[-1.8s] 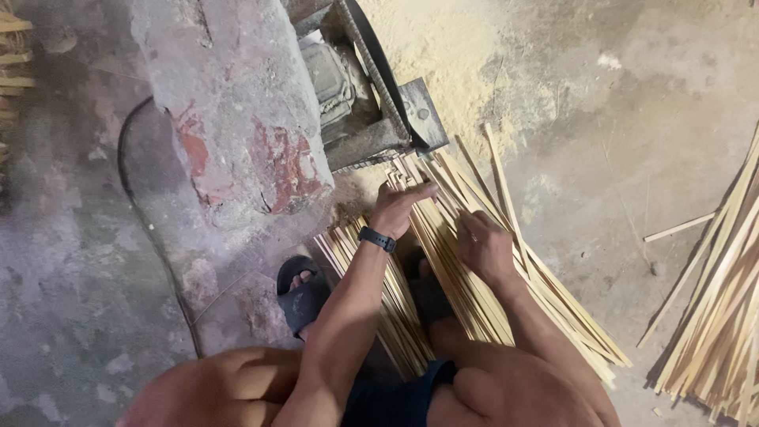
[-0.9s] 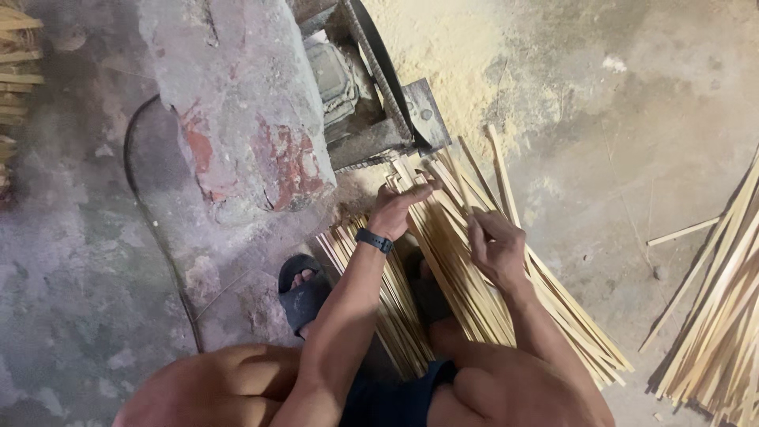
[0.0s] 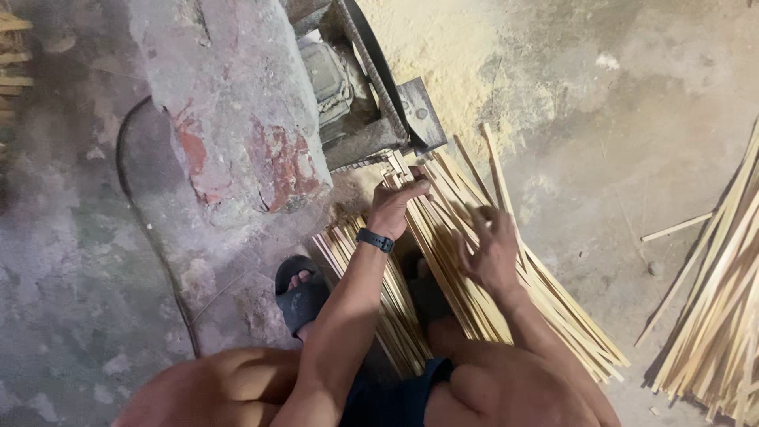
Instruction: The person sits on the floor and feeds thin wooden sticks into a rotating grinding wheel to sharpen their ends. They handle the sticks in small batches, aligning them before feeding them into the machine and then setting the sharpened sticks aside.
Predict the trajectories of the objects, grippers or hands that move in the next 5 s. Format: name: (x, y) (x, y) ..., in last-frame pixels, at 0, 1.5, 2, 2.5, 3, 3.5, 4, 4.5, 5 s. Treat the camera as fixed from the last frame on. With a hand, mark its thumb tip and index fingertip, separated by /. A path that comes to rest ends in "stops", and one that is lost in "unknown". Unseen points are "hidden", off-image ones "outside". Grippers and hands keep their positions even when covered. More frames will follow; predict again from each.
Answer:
right hand: (460, 224)/(464, 209) (457, 206)/(461, 194) (462, 204)/(461, 190) (451, 192)/(444, 188) (459, 204)/(456, 191) (446, 188)/(440, 179) (458, 220)/(460, 206) (439, 181)/(435, 179) (459, 209)/(456, 200)

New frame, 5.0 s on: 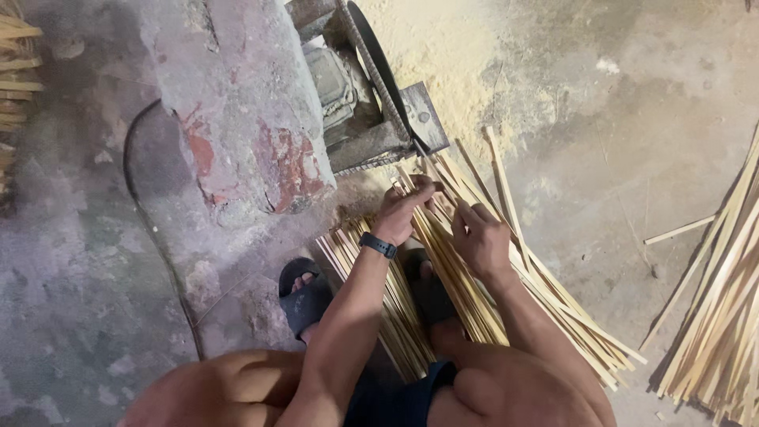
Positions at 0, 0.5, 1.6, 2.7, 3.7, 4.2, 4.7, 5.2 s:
left hand: (429, 190)/(432, 187) (417, 207)/(405, 195) (423, 200)/(413, 194) (430, 190)/(428, 189) (430, 195)/(404, 192) (420, 197)/(419, 192) (428, 196)/(420, 190) (432, 196)/(429, 194)
right hand: (460, 211)/(457, 202) (442, 203)/(452, 201) (450, 199)/(446, 185) (461, 204)/(462, 191) (452, 223)/(452, 213) (436, 178)/(433, 167) (456, 208)/(453, 200) (462, 210)/(464, 200)

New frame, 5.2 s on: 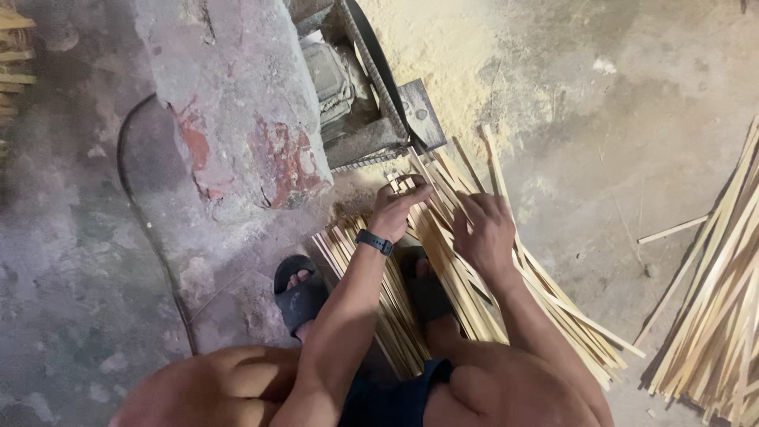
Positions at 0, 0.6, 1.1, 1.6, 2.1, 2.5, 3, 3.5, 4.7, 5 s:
left hand: (428, 191)/(425, 189) (420, 195)/(419, 192) (421, 191)/(394, 186) (415, 181)/(410, 172) (414, 194)/(402, 177) (429, 189)/(419, 180) (417, 189)/(412, 182) (420, 193)/(417, 180) (424, 190)/(418, 180) (424, 194)/(423, 176)
right hand: (458, 205)/(460, 195) (438, 188)/(437, 186) (453, 209)/(451, 202) (451, 200)/(450, 189) (438, 182)/(435, 192) (456, 227)/(459, 216) (433, 185)/(432, 183) (448, 195)/(445, 192) (451, 201)/(450, 189) (450, 202)/(446, 192)

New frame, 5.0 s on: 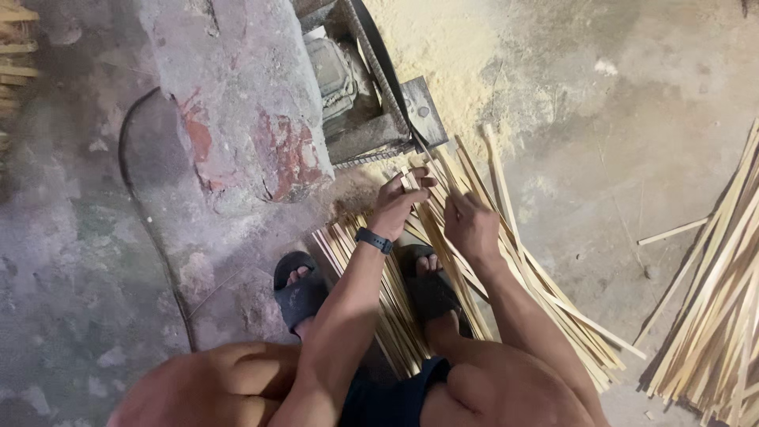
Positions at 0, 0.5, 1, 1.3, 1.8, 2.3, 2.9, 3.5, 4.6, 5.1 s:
left hand: (426, 192)/(425, 174) (429, 187)/(422, 179) (423, 214)/(428, 192) (429, 198)/(426, 184) (411, 176)/(407, 173) (419, 187)/(414, 186) (418, 189)/(422, 190) (437, 187)/(438, 182) (428, 176)/(435, 179) (470, 249)/(468, 253)
right hand: (451, 200)/(448, 191) (459, 218)/(463, 201) (440, 176)/(433, 161) (450, 223)/(453, 208) (446, 195)/(443, 181) (464, 213)/(460, 204) (440, 179)/(439, 169) (456, 203)/(455, 192) (441, 186)/(439, 176) (490, 298)/(542, 258)

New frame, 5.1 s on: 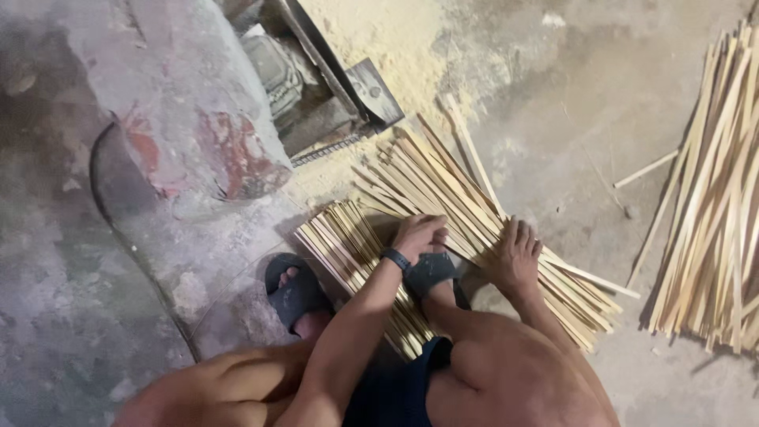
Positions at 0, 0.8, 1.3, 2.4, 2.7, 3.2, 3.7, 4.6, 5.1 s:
loose bunch of pale wooden sticks: (489, 237) (488, 242) (576, 103) (136, 327) (81, 355) (123, 346) (131, 336) stops
bundle of thin wooden sticks: hidden hidden hidden hidden hidden hidden hidden (455, 257) (485, 228)
left hand: (445, 218)/(444, 223) (510, 256)/(502, 250) (668, 61)/(644, 1) unknown
right hand: (474, 262)/(516, 214) (508, 297)/(525, 275) (509, 147)/(525, 138) (123, 415)/(80, 362) (197, 384)/(184, 357) (361, 287)/(359, 260) (416, 234)/(425, 208) (424, 277)/(425, 247) (525, 315)/(523, 288)

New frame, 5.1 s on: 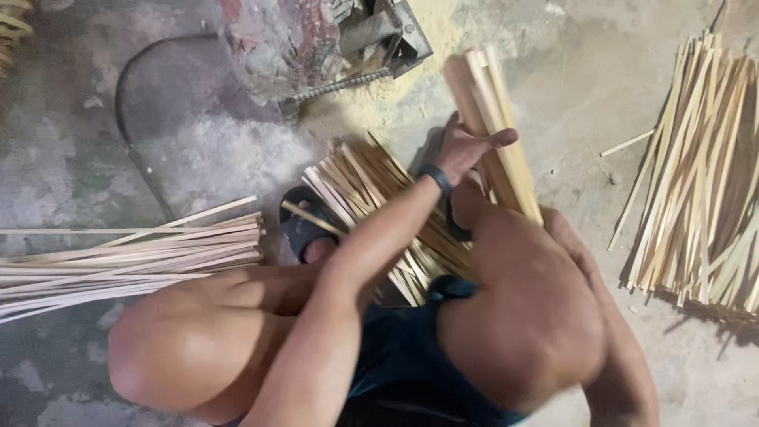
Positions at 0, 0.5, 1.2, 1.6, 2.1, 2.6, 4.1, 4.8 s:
bundle of thin wooden sticks: (498, 145) (472, 145) (435, 155) (429, 147) (433, 154) (434, 146) (442, 150) (436, 163)
single thin wooden stick: hidden hidden (458, 120) (445, 92) (494, 134) (506, 124) hidden hidden
left hand: (511, 135)/(476, 121) (471, 102)/(474, 101) (418, 104)/(418, 108) (406, 98)/(406, 99) (413, 95)/(401, 102) (412, 93)/(409, 93) (422, 95)/(419, 97) (405, 104)/(403, 106)
right hand: (526, 232)/(524, 214) (495, 220)/(496, 204) (451, 115)/(451, 106) (431, 68)/(429, 61) (445, 99)/(448, 90) (442, 86)/(436, 79) (453, 99)/(453, 89) (440, 71)/(437, 65)

